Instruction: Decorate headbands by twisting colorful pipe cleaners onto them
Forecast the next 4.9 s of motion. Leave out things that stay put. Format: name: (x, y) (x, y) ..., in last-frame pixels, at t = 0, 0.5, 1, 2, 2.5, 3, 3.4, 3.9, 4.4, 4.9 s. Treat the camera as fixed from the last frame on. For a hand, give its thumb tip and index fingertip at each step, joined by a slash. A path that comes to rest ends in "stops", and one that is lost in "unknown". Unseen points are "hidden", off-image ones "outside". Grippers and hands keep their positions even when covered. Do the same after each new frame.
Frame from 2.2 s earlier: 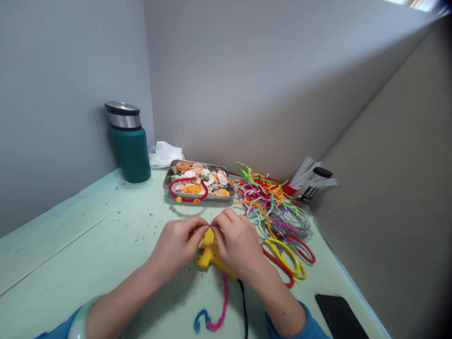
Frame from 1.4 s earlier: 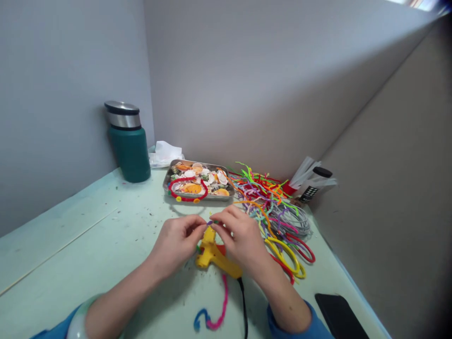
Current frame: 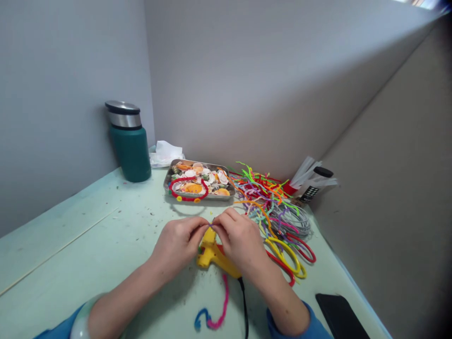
left hand: (206, 227)/(211, 230) (214, 224)/(211, 232) (208, 226)/(208, 232) (211, 222)/(209, 231) (209, 219)/(208, 228) (206, 228)/(207, 234) (211, 223)/(209, 226) (212, 220)/(208, 224) (209, 230)/(209, 234) (213, 225)/(209, 228)
right hand: (215, 226)/(214, 228) (215, 219)/(214, 226) (216, 224)/(211, 222) (213, 220)/(212, 224) (214, 217)/(208, 219) (214, 228)/(213, 231) (213, 221)/(211, 226) (212, 219)/(208, 223) (215, 227)/(211, 230) (214, 223)/(213, 229)

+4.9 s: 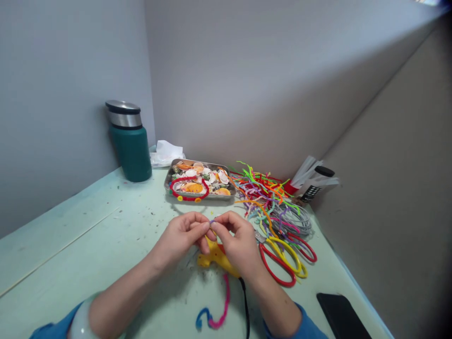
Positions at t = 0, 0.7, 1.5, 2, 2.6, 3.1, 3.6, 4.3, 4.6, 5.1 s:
left hand: (214, 224)/(210, 227) (212, 222)/(210, 229) (205, 231)/(207, 236) (210, 226)/(208, 233) (211, 221)/(208, 228) (206, 226)/(209, 231) (206, 225)/(211, 225) (211, 226)/(209, 232) (214, 225)/(210, 227) (212, 221)/(209, 223)

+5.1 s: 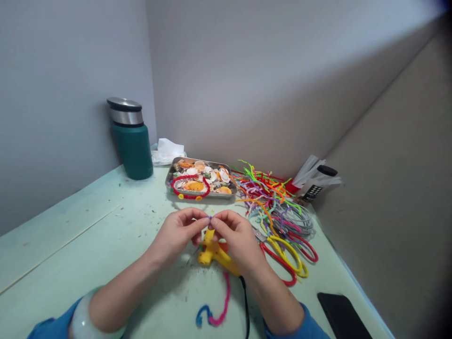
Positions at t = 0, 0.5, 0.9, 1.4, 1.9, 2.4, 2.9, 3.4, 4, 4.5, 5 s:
small purple pipe cleaner coil: (210, 218) (209, 218) (210, 217) (210, 216) (212, 226) (208, 221) (209, 230) (210, 245) (210, 220) stops
left hand: (212, 219)/(209, 221) (210, 217)/(208, 222) (211, 217)/(210, 222) (212, 219)/(213, 223) (215, 226)/(211, 232) (211, 223)/(207, 230) (211, 234)/(209, 239) (212, 247)/(206, 252) (213, 223)/(211, 233) (213, 224)/(211, 223) (213, 224)/(209, 226)
right hand: (212, 219)/(214, 222) (210, 219)/(212, 223) (214, 217)/(215, 219) (216, 217)/(215, 220) (214, 223)/(216, 232) (213, 224)/(212, 227) (212, 230)/(212, 230) (213, 240)/(212, 240) (216, 222)/(213, 225) stops

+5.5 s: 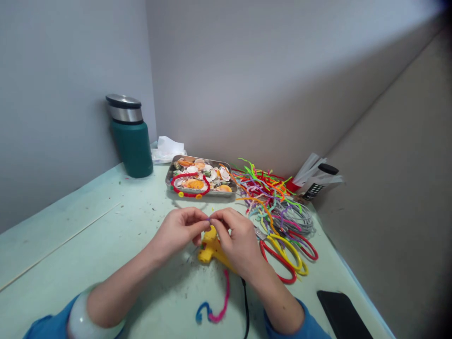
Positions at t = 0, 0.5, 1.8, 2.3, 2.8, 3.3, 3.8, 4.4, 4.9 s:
small purple pipe cleaner coil: (210, 220) (209, 221) (197, 204) (211, 213) (216, 217) (214, 219) (216, 218) (216, 224) (213, 221)
yellow hot glue gun: (213, 249) (213, 249) hidden (242, 200) (241, 202) (238, 202) (243, 201) (239, 202) (236, 205)
left hand: (213, 223)/(209, 224) (213, 219)/(211, 225) (197, 205)/(198, 205) (202, 219)/(210, 214) (208, 223)/(214, 217) (214, 218)/(213, 214) (213, 220)/(215, 220) (213, 225)/(215, 231) (213, 220)/(213, 224)

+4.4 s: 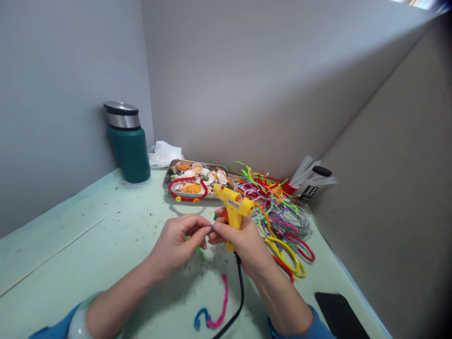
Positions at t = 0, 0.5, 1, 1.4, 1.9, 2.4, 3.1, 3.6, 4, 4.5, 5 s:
small purple pipe cleaner coil: (213, 228) (210, 226) (190, 205) (191, 204) (192, 205) (192, 205) (192, 206) (181, 197) (186, 200) (188, 201) (197, 207)
yellow hot glue gun: (234, 206) (232, 209) (229, 216) (228, 218) (227, 219) (229, 218) (228, 218) (214, 237) (214, 251) stops
red headband with yellow decorations: (188, 189) (188, 189) (188, 189) (188, 189) (188, 189) (188, 189) (188, 189) (188, 189) (186, 188) (184, 183) (206, 193)
left hand: (210, 229)/(212, 235) (210, 224)/(210, 228) (190, 207)/(191, 205) (190, 206)/(190, 206) (191, 206)/(191, 207) (192, 206)/(191, 208) (192, 207)/(191, 209) (182, 199)/(180, 199) (185, 201)/(184, 203) (186, 201)/(187, 204) (192, 219)/(198, 209)
right hand: (214, 223)/(217, 213) (213, 221)/(216, 215) (217, 223)/(216, 236) (215, 226)/(218, 244) (213, 227)/(220, 245) (214, 227)/(222, 246) (214, 227)/(221, 245) (213, 253)/(225, 241) (213, 193)/(205, 190) (201, 190)/(198, 191) (209, 208)/(208, 211)

